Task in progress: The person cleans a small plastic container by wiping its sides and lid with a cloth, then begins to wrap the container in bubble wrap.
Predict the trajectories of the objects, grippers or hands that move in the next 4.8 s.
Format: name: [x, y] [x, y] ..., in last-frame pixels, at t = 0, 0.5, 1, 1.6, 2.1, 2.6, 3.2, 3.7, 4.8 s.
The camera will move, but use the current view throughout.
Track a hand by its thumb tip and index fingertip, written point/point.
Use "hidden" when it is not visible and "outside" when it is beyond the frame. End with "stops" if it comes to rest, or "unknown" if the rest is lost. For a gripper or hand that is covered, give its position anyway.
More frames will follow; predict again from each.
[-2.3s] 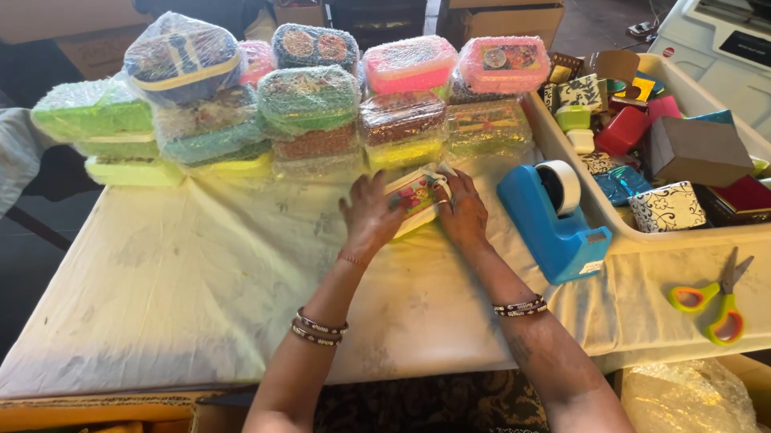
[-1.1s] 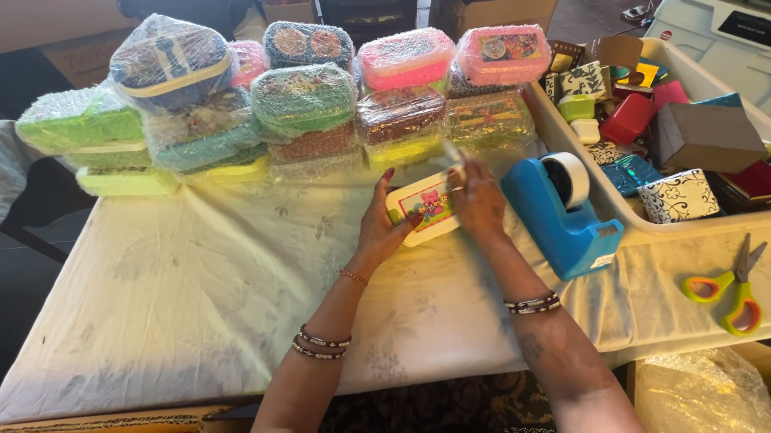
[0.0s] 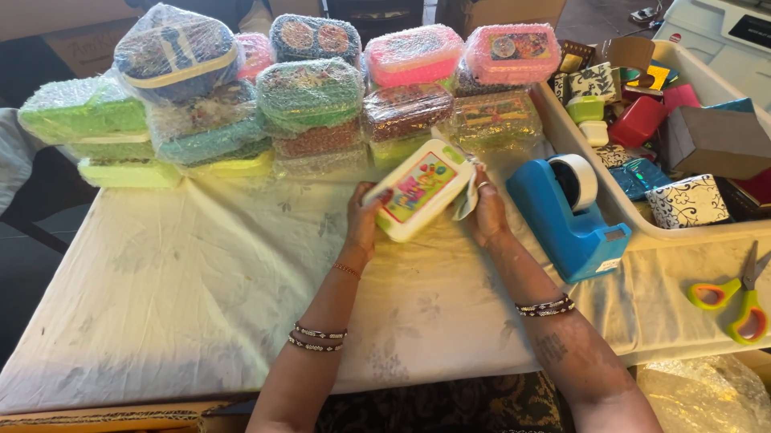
small white and green container with cartoon lid: [422, 190] [395, 180] [407, 189] [400, 210] [422, 203] [414, 192] [413, 188] [416, 192] [413, 198]
white wiping cloth: [469, 192] [441, 205] [454, 170] [416, 183] [448, 160] [463, 181] [462, 183] [468, 191] [464, 206]
left hand: [386, 190]/[384, 186] [401, 196]/[371, 168] [372, 183]/[334, 169] [398, 199]/[381, 184] [410, 205]/[400, 185] [392, 195]/[385, 180] [387, 189]/[376, 179] [393, 195]/[383, 182] [390, 200]/[380, 189]
right hand: [482, 167]/[458, 163] [439, 185]/[423, 179] [452, 176]/[451, 174] [419, 208]/[426, 175] [453, 174]/[459, 153] [477, 164]/[457, 164] [476, 166]/[455, 167] [482, 167]/[462, 165] [469, 177]/[453, 178]

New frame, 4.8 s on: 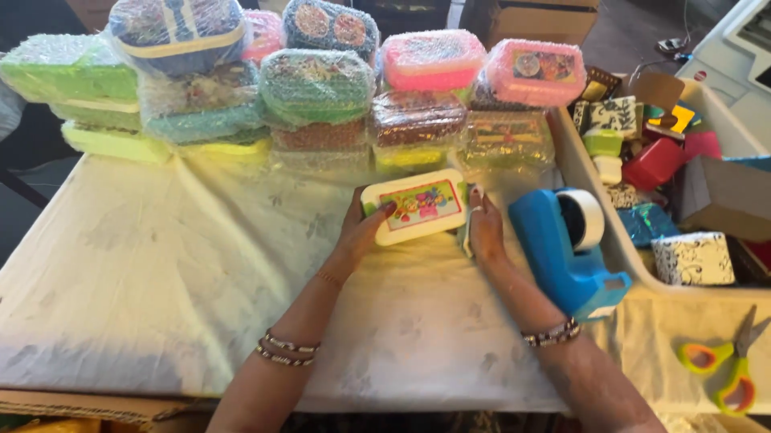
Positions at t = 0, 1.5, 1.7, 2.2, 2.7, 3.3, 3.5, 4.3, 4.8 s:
small white and green container with cartoon lid: [416, 206] [405, 220] [401, 217] [406, 214] [370, 233] stops
white wiping cloth: [467, 219] [479, 172] [411, 188] [471, 167] [470, 205] stops
left hand: [391, 204]/[383, 191] [404, 207]/[395, 189] [398, 207]/[390, 185] [398, 204]/[389, 187] [412, 215]/[402, 185] [428, 238]/[419, 224] [423, 235]/[418, 225] [426, 242]/[429, 225] [436, 243]/[433, 218]
right hand: [476, 189]/[459, 188] [487, 182]/[486, 184] [423, 217]/[434, 184] [464, 191]/[482, 165] [402, 236]/[399, 209] [405, 240]/[396, 219] stops

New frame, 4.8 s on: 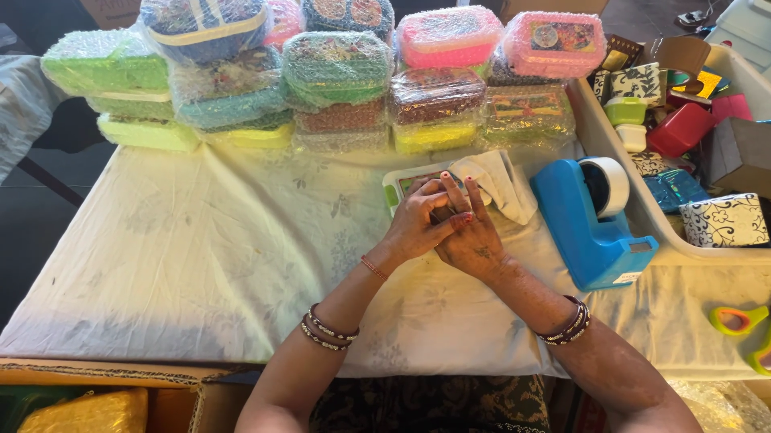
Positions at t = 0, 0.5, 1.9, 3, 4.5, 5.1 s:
small white and green container with cartoon lid: [422, 186] [422, 186] [449, 197] [427, 184] [442, 191] [442, 191]
white wiping cloth: [505, 184] [491, 175] [482, 162] [512, 170] [524, 179] [524, 179]
left hand: [467, 224]/[464, 199] [441, 199]/[422, 155] [440, 202]/[425, 177] [405, 189]/[384, 153] [411, 192]/[403, 174] [413, 195]/[405, 178]
right hand: [433, 224]/[425, 197] [478, 182]/[487, 161] [486, 176]/[486, 150] [461, 188]/[467, 154] [681, 391]/[726, 394] [681, 425]/[730, 426]

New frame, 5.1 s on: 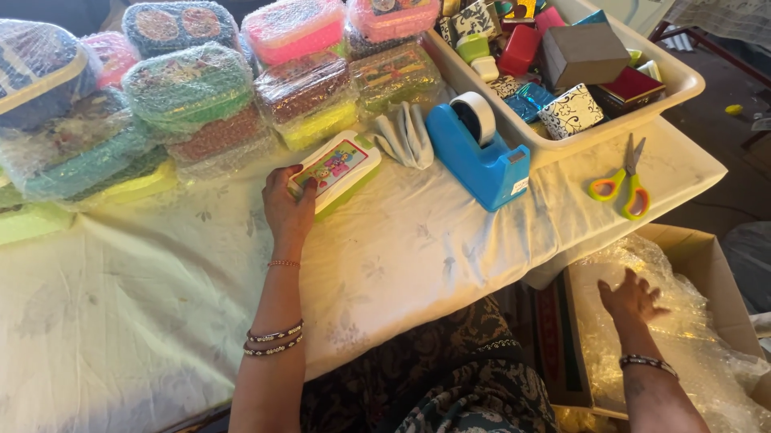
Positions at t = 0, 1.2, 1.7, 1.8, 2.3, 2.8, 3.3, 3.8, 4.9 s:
clear bubble wrap sheet: [663, 337] hidden hidden [649, 306] [651, 286] [643, 280] [623, 285] [608, 276] [429, 251]
left hand: [314, 182]/[300, 169] [313, 177]/[300, 164] [315, 177]/[302, 164] [317, 178]/[304, 165] [317, 175]/[304, 163] [319, 171]/[300, 152] [492, 244]/[487, 202] [514, 254]/[517, 244] [328, 165]/[334, 164]

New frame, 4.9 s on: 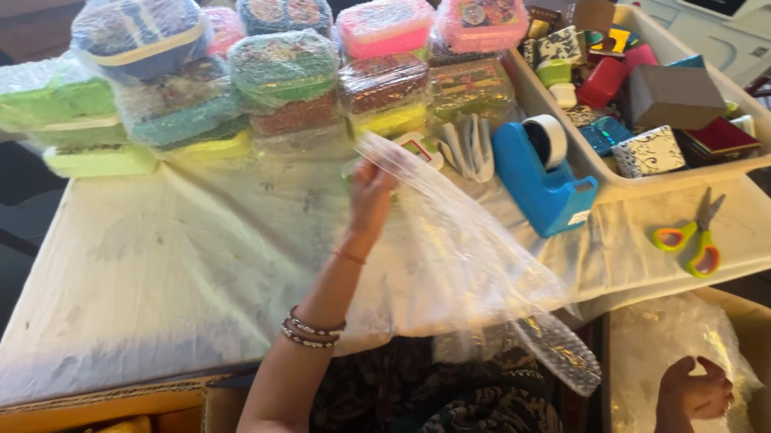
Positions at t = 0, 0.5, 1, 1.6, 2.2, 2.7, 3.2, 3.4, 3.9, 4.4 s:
small white and green container with cartoon lid: [407, 156] [407, 156] [407, 156] [378, 159] [414, 139] stops
clear bubble wrap sheet: [482, 259] [346, 278] [349, 277] [347, 281] [345, 281] [337, 239] [354, 173] [354, 179] [339, 186] [325, 198]
left hand: [394, 160]/[400, 160] [281, 165]/[285, 167] [306, 164]/[313, 166] [306, 168]/[301, 163] [320, 168]/[310, 161] [309, 170]/[288, 158] [334, 187]/[314, 152] [302, 179]/[288, 157] [325, 173]/[305, 157] [344, 197]/[306, 165]

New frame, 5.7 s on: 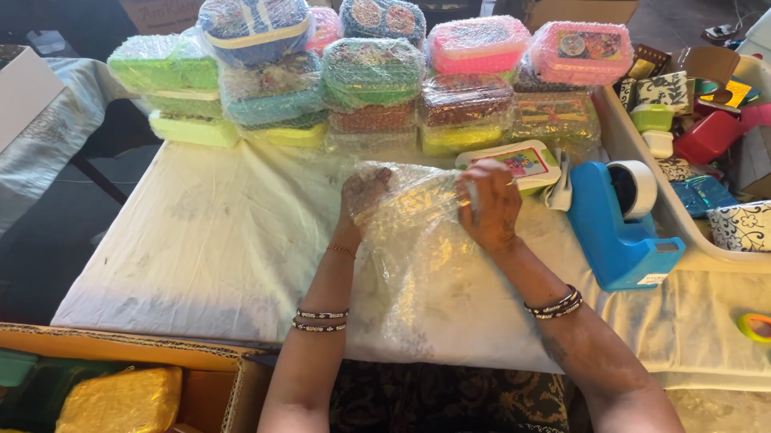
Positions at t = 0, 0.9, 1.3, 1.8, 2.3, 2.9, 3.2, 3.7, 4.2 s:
clear bubble wrap sheet: [412, 235] [399, 191] [401, 188] [433, 177] [420, 182] [405, 192] [422, 189] [404, 187] [403, 194]
left hand: [374, 173]/[382, 173] [411, 205]/[414, 179] [403, 198]/[413, 174] [394, 193]/[391, 156] [388, 202]/[404, 190] [404, 214]/[411, 200] [393, 185]/[409, 180] [374, 178]/[401, 168] [374, 186]/[396, 177]
right hand: [461, 184]/[468, 170] [424, 228]/[429, 176] [451, 196]/[443, 177] [485, 175]/[492, 161] [479, 178]/[471, 167] [438, 207]/[436, 189] [481, 177]/[484, 148] [443, 194]/[449, 164] [443, 210]/[439, 185]

